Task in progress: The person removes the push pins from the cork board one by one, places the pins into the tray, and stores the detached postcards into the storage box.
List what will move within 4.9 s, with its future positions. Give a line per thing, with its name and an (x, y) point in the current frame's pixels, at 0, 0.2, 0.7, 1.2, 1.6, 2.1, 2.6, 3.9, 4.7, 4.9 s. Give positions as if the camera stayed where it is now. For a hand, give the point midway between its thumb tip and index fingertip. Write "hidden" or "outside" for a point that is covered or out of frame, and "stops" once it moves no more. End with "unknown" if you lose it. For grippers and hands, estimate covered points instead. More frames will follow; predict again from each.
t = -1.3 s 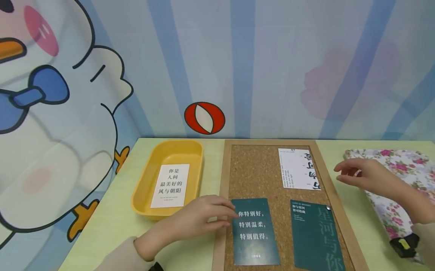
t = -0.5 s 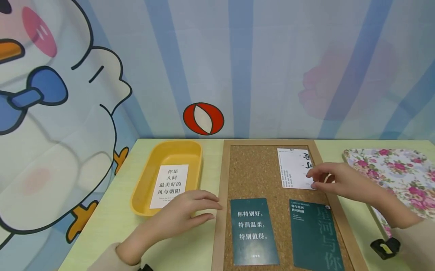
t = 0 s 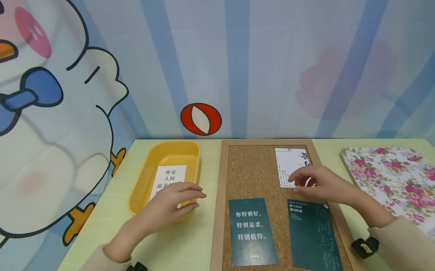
left hand: (203, 197) (196, 192) (179, 182) (163, 177) (153, 172) (145, 175) stops
right hand: (285, 182) (279, 186) (268, 197) (261, 199) (258, 198) (254, 204) (254, 204) (254, 200) (257, 201) (257, 200)

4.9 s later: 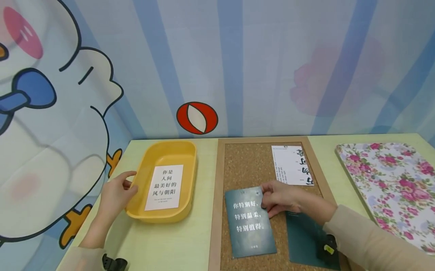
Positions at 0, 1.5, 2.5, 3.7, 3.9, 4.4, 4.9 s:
teal postcard with three lines of white text: (249, 221) (246, 201) (238, 188) (216, 179) (213, 178) (203, 178) (194, 178)
right hand: (255, 198) (255, 180) (247, 170) (227, 161) (224, 161) (216, 159) (207, 160)

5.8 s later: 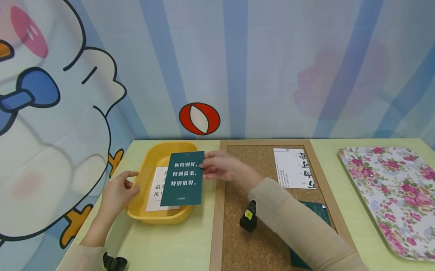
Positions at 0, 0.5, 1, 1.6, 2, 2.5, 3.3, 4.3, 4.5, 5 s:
teal postcard with three lines of white text: (184, 178) (177, 179) (171, 179) (164, 180) (162, 183) (156, 187) (165, 192) stops
left hand: (143, 177) (143, 177) (143, 177) (143, 177) (143, 177) (143, 177) (144, 177) (149, 173) (156, 172) (175, 177)
right hand: (199, 162) (193, 162) (188, 161) (179, 160) (174, 163) (167, 168) (182, 162) (207, 151) (216, 152) (241, 158)

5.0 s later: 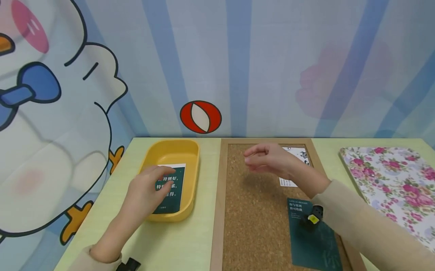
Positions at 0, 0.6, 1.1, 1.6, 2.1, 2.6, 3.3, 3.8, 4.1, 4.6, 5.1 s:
left hand: (176, 175) (201, 188) (227, 208) (245, 223) (259, 229) (278, 232) (299, 241) stops
right hand: (242, 156) (264, 164) (280, 170) (291, 175) (301, 181) (307, 184) (313, 189) (314, 194) (315, 197) stops

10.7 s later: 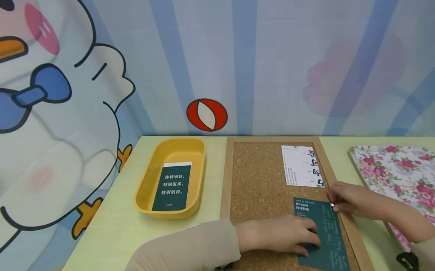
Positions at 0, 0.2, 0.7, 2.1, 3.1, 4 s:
small silver push pin: (332, 204) (331, 204) (331, 204) (330, 204) (334, 194) (349, 184)
right hand: (322, 200) (321, 200) (321, 199) (320, 198) (323, 192) (335, 182)

